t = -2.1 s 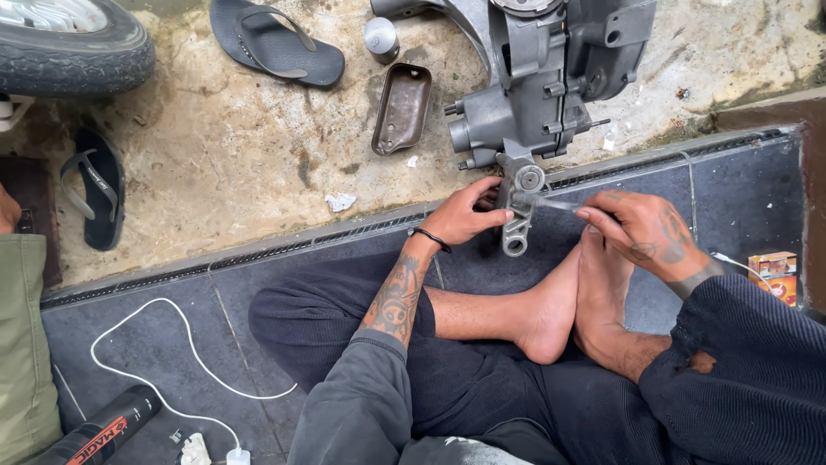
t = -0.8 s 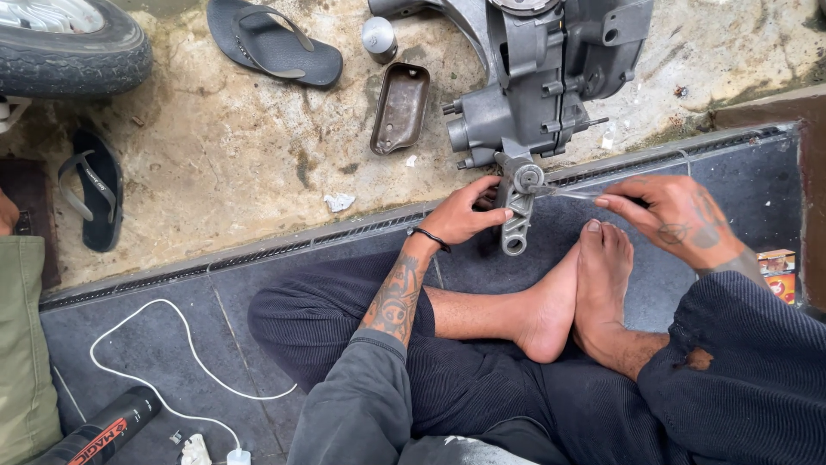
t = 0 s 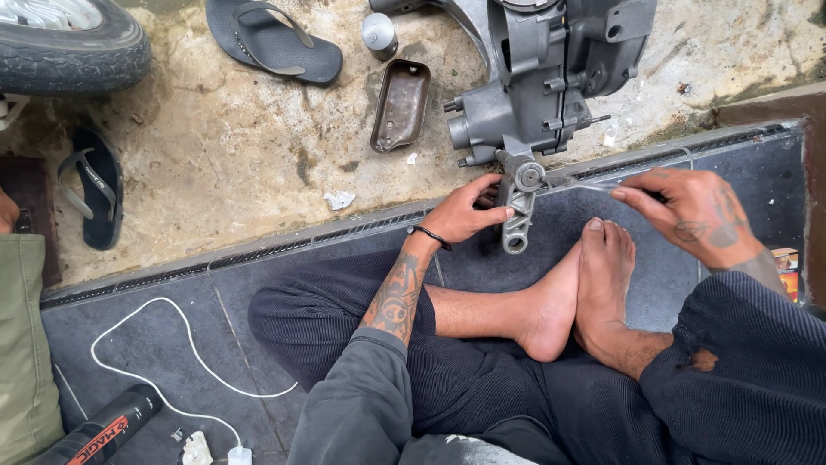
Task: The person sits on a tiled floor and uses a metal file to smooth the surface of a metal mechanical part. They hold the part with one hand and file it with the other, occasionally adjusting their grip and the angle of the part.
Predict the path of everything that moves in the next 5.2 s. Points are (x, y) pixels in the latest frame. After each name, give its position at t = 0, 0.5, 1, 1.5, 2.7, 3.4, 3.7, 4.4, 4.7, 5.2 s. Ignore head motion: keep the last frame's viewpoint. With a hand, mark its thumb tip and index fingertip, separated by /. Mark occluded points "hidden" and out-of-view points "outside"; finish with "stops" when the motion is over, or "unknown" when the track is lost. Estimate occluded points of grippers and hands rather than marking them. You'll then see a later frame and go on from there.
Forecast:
grey metal forked bracket with shaft: (520, 201) (520, 202) (520, 201) (519, 202) (513, 203) (514, 203) (517, 203) (508, 204) (493, 205) (481, 208)
slim brush-like filing tool: (590, 185) (570, 191) (555, 195) (546, 208) (544, 227) (552, 236) (563, 225) (569, 214) (568, 207) (545, 227)
left hand: (511, 213)/(509, 181) (509, 212)/(506, 180) (511, 212)/(507, 180) (508, 213)/(506, 179) (508, 195)/(511, 183) (509, 195)/(511, 182) (512, 196)/(513, 184) (501, 197)/(508, 180) (481, 200)/(499, 176) (490, 185)/(483, 165)
right hand: (618, 196)/(618, 190) (598, 201)/(597, 199) (581, 204)/(583, 204) (567, 219)/(568, 209) (566, 234)/(568, 225) (575, 239)/(573, 234) (587, 225)/(586, 226) (593, 217)/(590, 209) (587, 208)/(595, 203) (565, 227)/(567, 217)

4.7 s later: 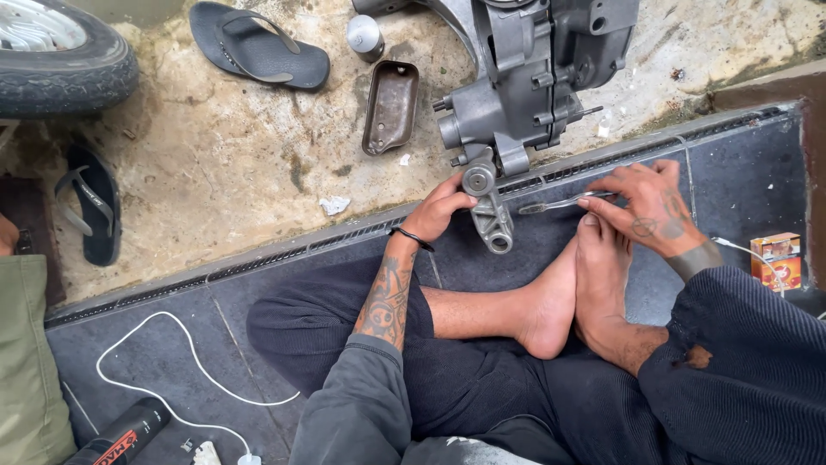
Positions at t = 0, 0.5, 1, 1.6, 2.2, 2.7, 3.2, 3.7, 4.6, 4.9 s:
grey metal forked bracket with shaft: (485, 204) (473, 208) (462, 210) (460, 240) (458, 241) (460, 243) (455, 249) stops
slim brush-like filing tool: (561, 203) (539, 224) (549, 222) (498, 271) (495, 243) (495, 228) (490, 229) (483, 239) (492, 236) (494, 246)
left hand: (473, 200)/(490, 175) (481, 184)/(474, 164) (471, 195)/(471, 169) (459, 229)/(456, 197) (448, 238)/(449, 206) (449, 236)/(453, 206) (433, 242)/(440, 210) stops
right hand: (581, 203)/(589, 197) (559, 224)/(561, 213) (572, 226)/(575, 212) (511, 269)/(514, 255) (505, 245)/(513, 232) (512, 230)/(518, 215) (507, 228)/(514, 215) (501, 237)/(507, 225) (507, 232)/(511, 219) (515, 245)/(517, 235)

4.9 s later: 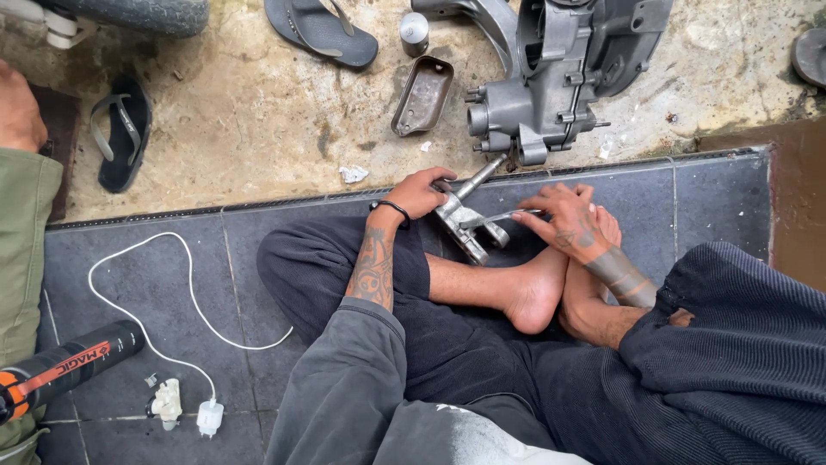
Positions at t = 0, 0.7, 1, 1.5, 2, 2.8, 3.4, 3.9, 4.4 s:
grey metal forked bracket with shaft: (458, 212) (462, 215) (453, 216) (464, 212) (461, 208) (490, 209) (481, 205) (480, 225) (489, 216)
slim brush-like filing tool: (497, 217) (522, 224) (512, 233) (511, 213) (516, 210) (523, 205) (547, 173) (711, 61) outside
left hand: (445, 201)/(456, 178) (445, 200)/(463, 179) (444, 195)/(461, 178) (464, 193)/(464, 176) (453, 204)/(442, 178) (474, 228)/(465, 196) (463, 224)/(458, 194) (437, 217)/(439, 201) (491, 216)/(442, 199)
right hand: (516, 217)/(519, 211) (540, 225)/(543, 217) (527, 232)/(533, 226) (516, 216)/(517, 208) (559, 225)/(565, 212) (526, 204)/(528, 193) (547, 172)/(553, 162) (738, 72)/(743, 69) outside

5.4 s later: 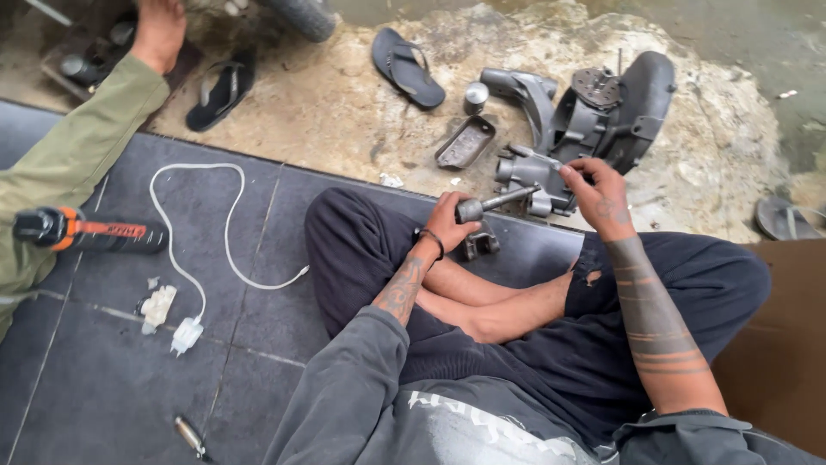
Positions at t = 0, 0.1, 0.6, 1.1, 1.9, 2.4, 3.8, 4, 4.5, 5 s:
slim brush-like filing tool: (547, 160) (559, 168) (523, 218) (516, 221) (527, 230) (513, 236) (517, 231) (504, 220) (545, 221) (554, 230)
left hand: (481, 226)/(470, 199) (480, 223)/(470, 194) (475, 218)/(465, 194) (477, 220)/(474, 196) (476, 231)/(480, 204) (484, 234)/(488, 212) (484, 225)/(484, 205) (483, 228)/(487, 209) stops
right hand: (561, 168)/(562, 169) (570, 177)/(564, 183) (532, 231)/(527, 239) (525, 237)/(520, 237) (532, 252)/(520, 246) (528, 254)/(515, 250) (529, 246)/(517, 248) (517, 236)/(507, 244) (557, 242)/(545, 242) (566, 251)/(554, 254)

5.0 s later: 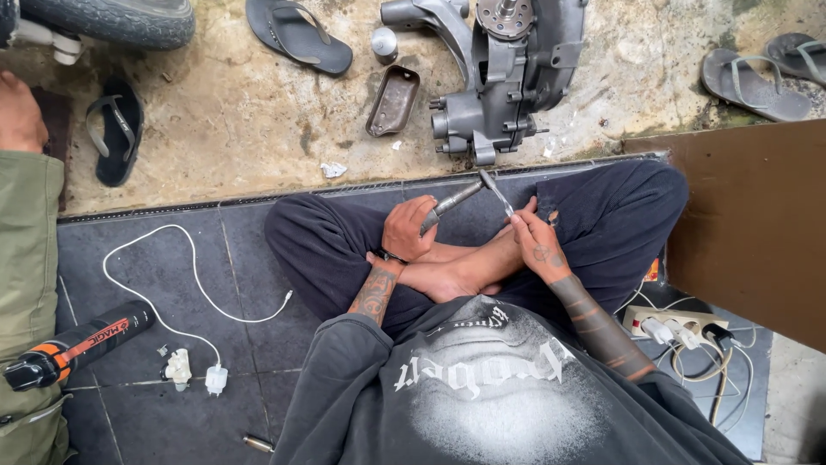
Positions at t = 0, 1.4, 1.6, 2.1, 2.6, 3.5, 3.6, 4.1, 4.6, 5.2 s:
slim brush-like filing tool: (501, 198) (466, 214) (473, 206) (460, 210) (473, 218) (464, 208) stops
right hand: (516, 216)/(506, 220) (482, 229)/(479, 238) (488, 224)/(483, 232) (475, 220)/(473, 228) (484, 228)/(480, 239) (477, 224)/(467, 226) (477, 227)/(464, 230) (485, 218)/(476, 219) (481, 223)/(475, 232) (481, 219)/(474, 222)

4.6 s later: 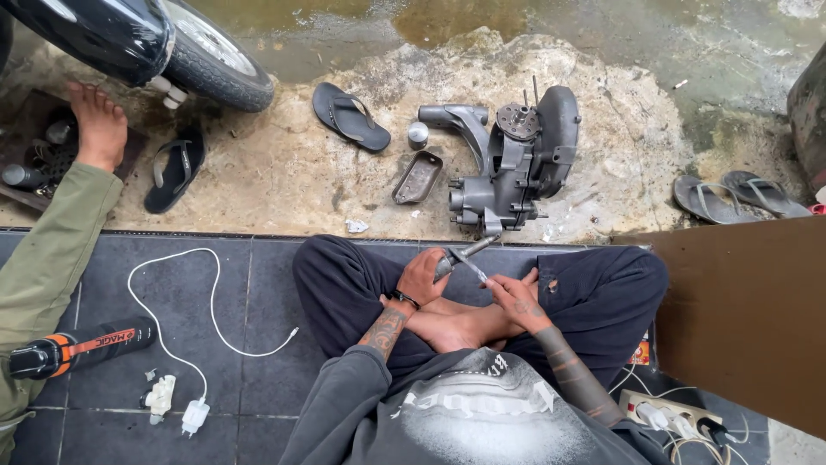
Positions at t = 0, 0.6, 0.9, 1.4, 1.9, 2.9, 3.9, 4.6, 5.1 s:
slim brush-like filing tool: (474, 269) (475, 268) (477, 266) (474, 266) (478, 265) (499, 255) (479, 271) (498, 247) (485, 260)
right hand: (487, 281)/(481, 290) (487, 280)/(480, 283) (486, 278)/(480, 282) (484, 282)/(483, 285) (489, 280)/(487, 283) (511, 273)/(504, 277) (489, 284)/(483, 294) (508, 260)/(505, 271) (493, 268)/(491, 282)

